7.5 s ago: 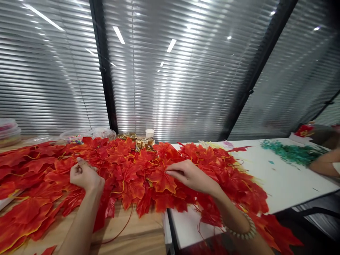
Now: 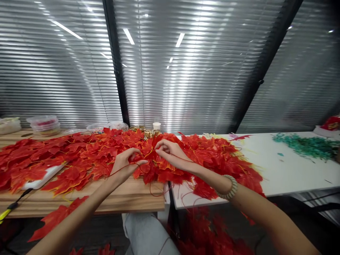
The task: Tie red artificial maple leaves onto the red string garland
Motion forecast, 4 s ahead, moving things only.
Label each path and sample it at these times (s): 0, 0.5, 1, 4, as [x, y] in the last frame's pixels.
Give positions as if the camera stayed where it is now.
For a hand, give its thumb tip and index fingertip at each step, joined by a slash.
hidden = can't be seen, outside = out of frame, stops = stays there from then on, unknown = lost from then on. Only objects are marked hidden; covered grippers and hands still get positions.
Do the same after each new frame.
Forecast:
red string: [151, 181] [150, 186] [247, 201] [156, 206]
red artificial maple leaf sprig: [150, 157] [151, 161] [141, 160] [141, 160]
left hand: [145, 159]/[141, 156] [132, 161]/[134, 163] [116, 144]/[108, 136] [150, 197]/[152, 209]
right hand: [159, 151]/[156, 150] [172, 154]/[172, 154] [236, 163]/[236, 157] [169, 202]/[164, 186]

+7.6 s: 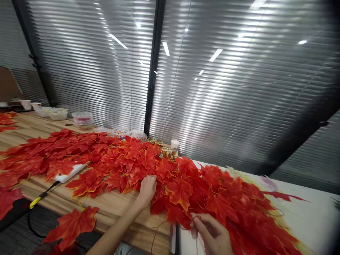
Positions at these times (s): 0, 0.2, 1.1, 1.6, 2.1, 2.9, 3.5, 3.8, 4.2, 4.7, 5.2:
red string: [195, 234] [192, 199] [163, 188] [163, 187] [162, 215] [158, 215] [157, 216] [158, 217] [158, 217] stops
red artificial maple leaf sprig: [161, 190] [161, 187] [157, 179] [158, 183] [161, 191] [165, 191] [164, 191] [164, 192] [164, 192] [163, 193] [162, 194]
left hand: [156, 181]/[157, 181] [154, 177]/[154, 175] [156, 163]/[157, 161] [160, 170]/[163, 164] [162, 172]/[164, 168] [165, 175]/[165, 169] [164, 175]/[165, 169] [164, 175]/[165, 170] [163, 175]/[165, 170] [163, 177]/[166, 174] [165, 178]/[166, 174]
right hand: [192, 214]/[190, 216] [192, 184]/[190, 184] [163, 175]/[161, 177] [163, 176]/[164, 177] [166, 176]/[166, 176] stops

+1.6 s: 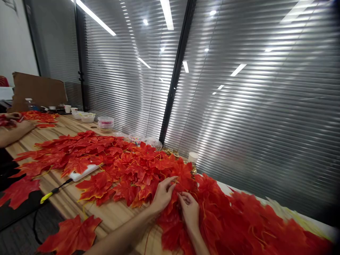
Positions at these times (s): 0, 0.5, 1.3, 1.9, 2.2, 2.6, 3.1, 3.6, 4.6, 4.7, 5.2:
red string: [178, 209] [176, 252] [170, 250] [169, 251] [170, 253] [170, 253] outside outside [170, 245] [170, 245] [169, 242]
red artificial maple leaf sprig: [173, 202] [175, 212] [179, 213] [178, 214] [178, 214] [178, 214] [177, 216] [177, 218] [172, 201] [172, 201] [177, 197]
left hand: [175, 185]/[179, 178] [179, 188]/[181, 184] [182, 193]/[182, 186] [181, 192]/[181, 186] [181, 192]/[182, 186] [180, 192]/[181, 186] [179, 195]/[182, 192] [181, 196]/[183, 192] [173, 178]/[169, 172] [173, 179]/[170, 173] [173, 180]/[171, 173]
right hand: [179, 194]/[180, 196] [183, 194]/[182, 194] [185, 192]/[185, 190] [184, 193]/[184, 191] [183, 193]/[183, 191] [184, 193]/[183, 191] [184, 194]/[184, 191] [183, 196]/[184, 193] [176, 200]/[174, 201] [178, 198]/[175, 201] [194, 190]/[191, 187]

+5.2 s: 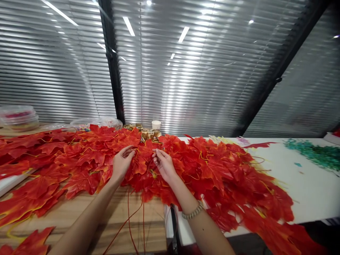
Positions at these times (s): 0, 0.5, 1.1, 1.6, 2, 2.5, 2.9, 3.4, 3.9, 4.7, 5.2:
red string: [143, 202] [137, 201] [132, 197] stops
red artificial maple leaf sprig: [143, 164] [147, 173] [146, 178] stops
left hand: [136, 151]/[134, 147] [153, 166]/[151, 173] [147, 158]/[147, 161] [147, 158]/[147, 160] [147, 159]/[148, 162] [147, 159]/[147, 161] [148, 161]/[148, 163] [146, 158]/[146, 161] [145, 156]/[145, 158] stops
right hand: [157, 151]/[154, 151] [157, 151]/[156, 150] [147, 159]/[144, 155] [150, 157]/[148, 152] [150, 157]/[148, 153] [149, 157]/[148, 156] [149, 156]/[149, 155] [149, 157]/[148, 156] stops

